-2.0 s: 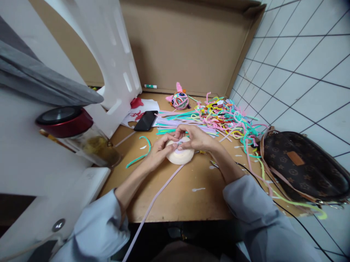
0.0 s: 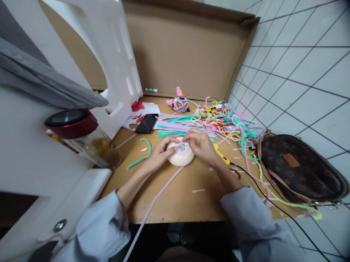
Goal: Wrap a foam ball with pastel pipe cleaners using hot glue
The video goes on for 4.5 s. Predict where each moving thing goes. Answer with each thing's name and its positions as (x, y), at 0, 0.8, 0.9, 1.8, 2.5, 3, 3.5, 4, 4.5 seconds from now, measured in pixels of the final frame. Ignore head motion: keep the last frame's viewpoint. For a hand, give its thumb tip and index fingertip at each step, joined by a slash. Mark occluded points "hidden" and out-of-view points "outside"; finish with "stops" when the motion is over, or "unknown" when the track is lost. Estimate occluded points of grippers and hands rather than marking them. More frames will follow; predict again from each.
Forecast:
left hand: (179, 148)/(179, 144) (177, 147)/(179, 138) (177, 147)/(179, 138) (179, 147)/(183, 138) (177, 147)/(178, 138) (176, 146)/(176, 142) (177, 146)/(174, 141) (176, 146)/(174, 141) (176, 145)/(175, 144)
right hand: (189, 141)/(181, 144) (185, 141)/(177, 142) (184, 140)/(179, 140) (183, 138)/(182, 143) (195, 132)/(196, 139) (189, 142)/(180, 142) (182, 145)/(176, 143) (182, 143)/(177, 139) (185, 144)/(179, 141)

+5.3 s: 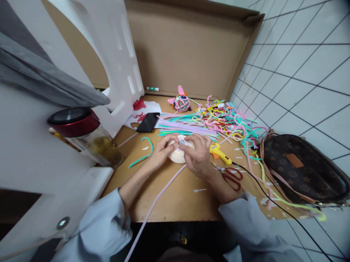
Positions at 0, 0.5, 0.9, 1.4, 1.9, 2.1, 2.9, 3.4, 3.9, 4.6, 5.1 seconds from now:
left hand: (177, 145)/(178, 144) (175, 144)/(177, 143) (183, 161)/(181, 143) (184, 160)/(180, 144) (184, 160)/(181, 144) (185, 162)/(182, 144) (186, 163)/(180, 143) (185, 160)/(178, 142) (182, 158)/(175, 141) (182, 159)/(176, 142) (179, 157)/(175, 140)
right hand: (187, 151)/(177, 149) (187, 151)/(178, 149) (188, 150)/(180, 147) (189, 150)/(180, 147) (189, 149)/(181, 146) (189, 149)/(181, 146) (205, 142)/(201, 149) (228, 174)/(226, 173) (221, 160)/(223, 159) (214, 157)/(219, 153) (217, 157)/(220, 151)

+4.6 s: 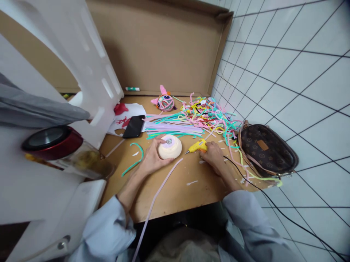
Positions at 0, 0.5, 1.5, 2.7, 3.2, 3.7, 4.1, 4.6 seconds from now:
long lilac pipe cleaner: (154, 198) (154, 198) (154, 198) (148, 208) (219, 168) (200, 168) (199, 173) (196, 175)
right hand: (202, 151)/(205, 147) (204, 150)/(207, 145) (168, 153)/(170, 136) (177, 170)/(173, 172) (185, 150)/(183, 150) (177, 147)/(173, 145) (171, 149)/(171, 140) (174, 146)/(172, 147)

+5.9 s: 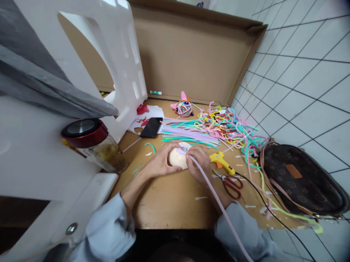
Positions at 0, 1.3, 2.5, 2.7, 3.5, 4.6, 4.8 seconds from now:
long lilac pipe cleaner: (215, 195) (205, 194) (204, 211) (203, 213) (188, 209) stops
yellow hot glue gun: (220, 160) (220, 160) (220, 160) (220, 160) (220, 160) (213, 145) (207, 130)
left hand: (182, 169)/(181, 148) (181, 169)/(182, 150) (185, 166)/(178, 145) (185, 166)/(179, 145) (181, 158)/(174, 142) (180, 159)/(177, 144) (182, 160)/(178, 143)
right hand: (188, 155)/(186, 157) (187, 156)/(184, 158) (197, 179)/(189, 178) (198, 180)/(190, 175) (191, 174)/(186, 170) (212, 151)/(218, 146) (205, 138)/(212, 131)

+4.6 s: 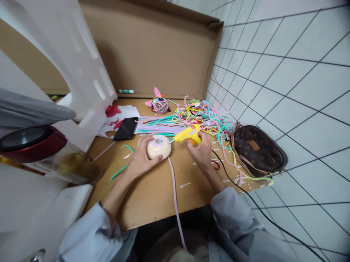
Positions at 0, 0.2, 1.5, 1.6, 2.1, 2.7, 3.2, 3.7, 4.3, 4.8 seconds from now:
yellow hot glue gun: (189, 135) (180, 122) (177, 132) (177, 132) (176, 132) (177, 132) (177, 132) (178, 131) (188, 136) (190, 141)
right hand: (189, 141)/(194, 135) (180, 129)/(186, 122) (180, 137)/(181, 132) (180, 137)/(181, 131) (181, 137)/(181, 134) (182, 137)/(182, 135) (182, 137)/(182, 135) (181, 137)/(182, 132) (190, 139)/(194, 136) (179, 159)/(174, 155)

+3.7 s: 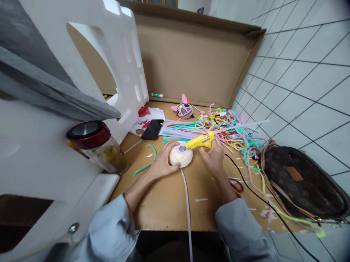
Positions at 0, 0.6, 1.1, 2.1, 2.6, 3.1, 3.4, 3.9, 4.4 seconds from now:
long lilac pipe cleaner: (188, 208) (188, 208) (188, 208) (213, 173) (187, 201) (218, 180) (213, 185) (207, 186) (212, 184)
yellow hot glue gun: (202, 140) (210, 147) (213, 154) stops
right hand: (203, 147)/(204, 143) (211, 150)/(215, 147) (198, 170)/(193, 165) (209, 179)/(203, 172) (189, 164)/(181, 161) (189, 160)/(182, 159) (188, 161)/(181, 158) (185, 159)/(177, 157) (184, 160)/(178, 158)

